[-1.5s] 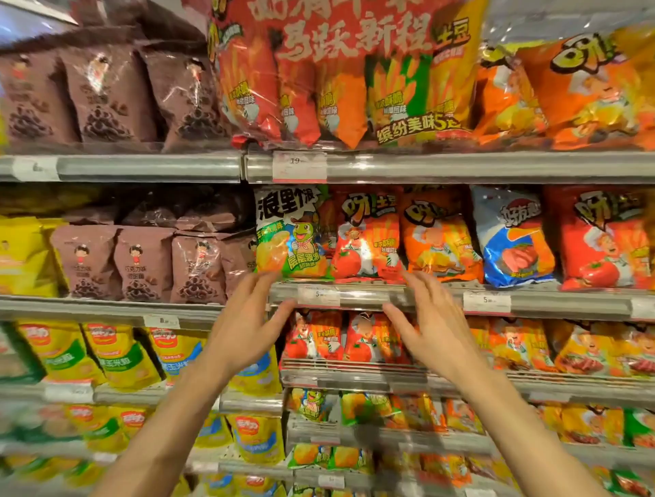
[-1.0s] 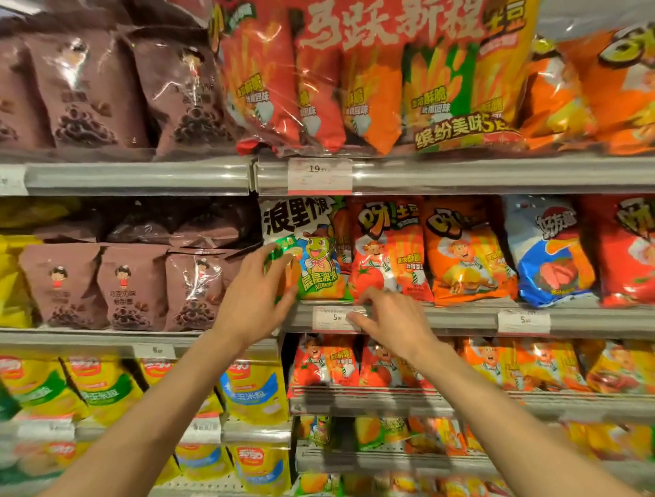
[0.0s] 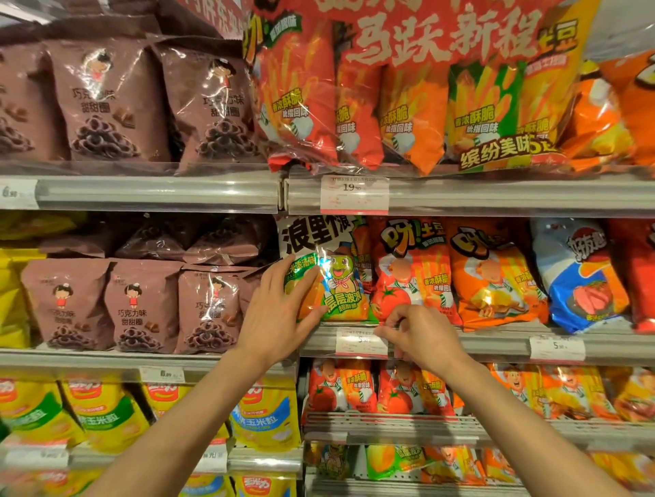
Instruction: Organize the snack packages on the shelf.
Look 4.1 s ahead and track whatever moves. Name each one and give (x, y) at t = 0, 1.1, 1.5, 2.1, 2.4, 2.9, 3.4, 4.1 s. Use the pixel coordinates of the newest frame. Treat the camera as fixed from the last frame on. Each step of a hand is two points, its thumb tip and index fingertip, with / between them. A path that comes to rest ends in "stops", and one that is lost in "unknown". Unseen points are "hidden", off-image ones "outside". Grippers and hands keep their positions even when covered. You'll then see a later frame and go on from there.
left hand: (323, 306)/(311, 269) (364, 342)/(373, 377) (365, 332)/(379, 373) (361, 334)/(377, 376) (365, 339)/(385, 377) (475, 361)/(485, 381) (558, 354)/(572, 373) (560, 344)/(569, 375)
right hand: (373, 327)/(387, 332) (416, 280)/(437, 249) (414, 279)/(434, 251) (414, 280)/(431, 251) (416, 279)/(436, 250) (559, 343)/(554, 326) (617, 363)/(607, 355) (626, 318)/(618, 313)

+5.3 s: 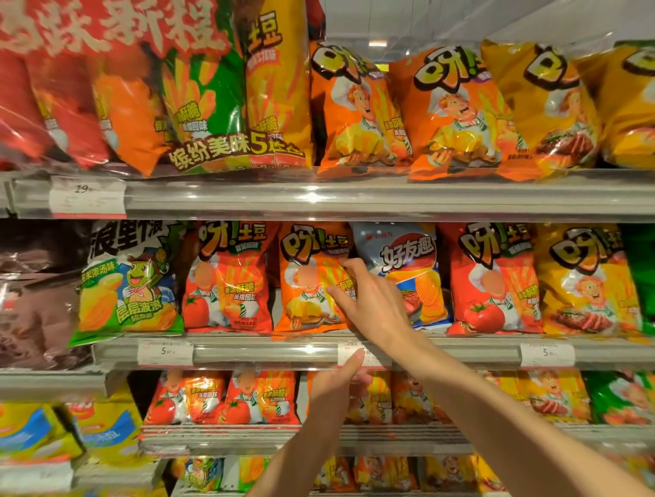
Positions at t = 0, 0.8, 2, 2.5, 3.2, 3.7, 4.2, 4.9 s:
left hand: (361, 350)/(371, 383) (366, 351)/(379, 377) (369, 351)/(377, 381) (365, 414)/(363, 396) (477, 461)/(451, 430) (544, 407)/(535, 396) (532, 352)/(536, 363) (538, 345)/(543, 360)
right hand: (328, 283)/(344, 260) (392, 292)/(431, 250) (385, 287)/(439, 255) (422, 428)/(440, 378) (590, 485)/(560, 459) outside/(636, 392) (572, 347)/(589, 344) (596, 315)/(596, 316)

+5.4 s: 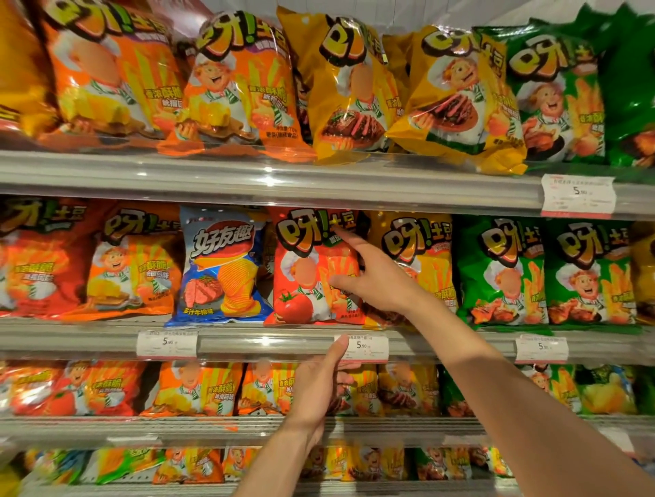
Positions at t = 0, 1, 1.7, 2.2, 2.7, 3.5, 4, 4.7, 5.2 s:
yellow potato stick bag: (414, 256) (406, 270) stops
left hand: (346, 336)/(361, 351) (346, 341)/(357, 362) (364, 344)/(367, 365) (367, 341)/(369, 371) (360, 350)/(364, 375) (407, 430)/(387, 394) (576, 409)/(528, 387) (540, 351)/(539, 363) (537, 344)/(537, 364)
right hand: (328, 279)/(336, 225) (415, 265)/(422, 243) (412, 288)/(439, 249) (413, 288)/(437, 252) (412, 341)/(439, 305) (478, 446)/(487, 408) (639, 432)/(620, 406) (612, 360)/(609, 337) (594, 323)/(582, 307)

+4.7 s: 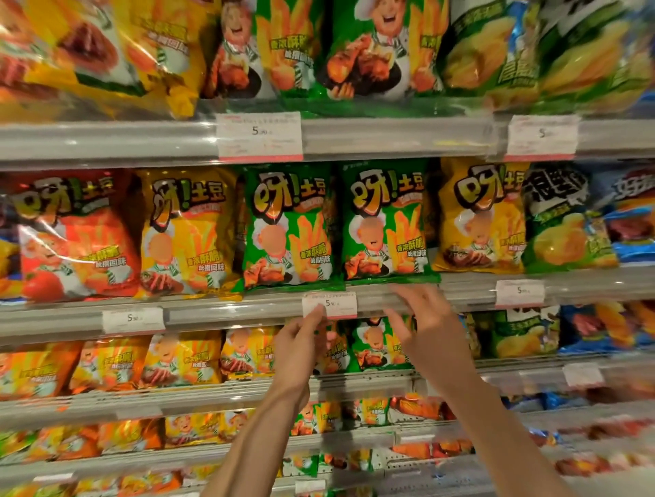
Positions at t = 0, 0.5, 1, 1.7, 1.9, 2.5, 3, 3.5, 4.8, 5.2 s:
left hand: (322, 308)/(332, 320) (322, 302)/(336, 321) (321, 301)/(336, 318) (321, 300)/(338, 317) (321, 302)/(337, 316) (341, 301)/(342, 318) (342, 300)/(340, 325) (336, 307)/(344, 324) (546, 350)/(513, 327) (532, 322)/(513, 304)
right hand: (389, 311)/(393, 288) (363, 276)/(363, 260) (291, 233)/(305, 178) (290, 235)/(311, 175) (306, 219)/(323, 169) (396, 252)/(418, 208) (393, 252)/(414, 212) (387, 302)/(415, 261) (634, 350)/(614, 325) (585, 302)/(579, 275)

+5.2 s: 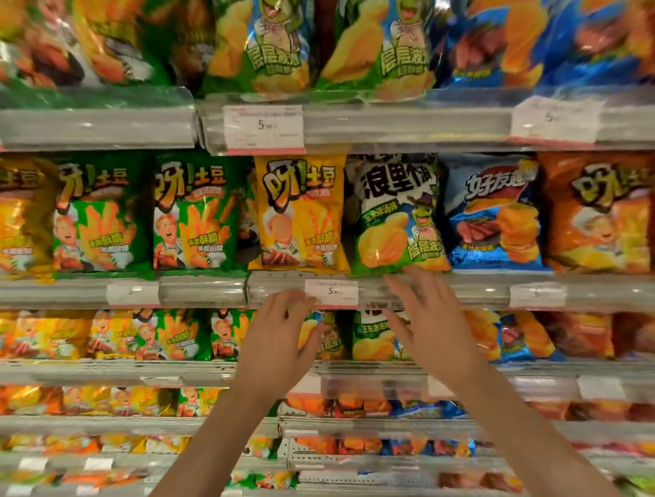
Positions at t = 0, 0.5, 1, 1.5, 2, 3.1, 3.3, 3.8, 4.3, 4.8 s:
left hand: (319, 324)/(313, 305) (326, 295)/(337, 324) (330, 292)/(344, 313) (329, 293)/(344, 313) (329, 292)/(344, 313) (345, 295)/(356, 313) (343, 296)/(354, 315) (343, 295)/(354, 315) (342, 294)/(355, 311) (360, 333)/(363, 339)
right hand: (389, 307)/(394, 279) (377, 300)/(381, 270) (365, 273)/(367, 249) (308, 216)/(318, 174) (308, 211)/(327, 165) (409, 228)/(427, 192) (393, 230)/(420, 181) (388, 230)/(418, 184) (393, 238)/(431, 201) (429, 388)/(448, 347)

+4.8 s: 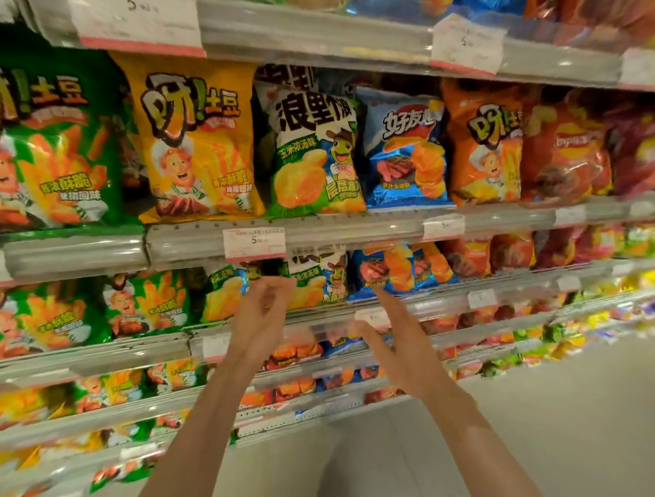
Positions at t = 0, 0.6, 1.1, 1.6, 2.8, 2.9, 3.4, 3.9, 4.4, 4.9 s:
blue steak chip bag: (406, 150) (406, 150) (406, 150) (406, 150) (406, 150) (406, 150) (407, 155) (399, 153) (394, 154) (399, 152)
left hand: (290, 281)/(294, 286) (410, 321)/(406, 309) (441, 252)/(441, 256) (438, 226)/(441, 238) (431, 227)/(435, 241) (432, 228)/(435, 241) (436, 227)/(439, 236) stops
right hand: (361, 321)/(374, 282) (483, 328)/(465, 311) (527, 264)/(521, 245) (467, 224)/(466, 209) (464, 211)/(469, 208) (466, 210)/(470, 208) (436, 158)/(440, 110) (423, 165)/(430, 107) (406, 178)/(427, 107) (416, 167)/(432, 105)

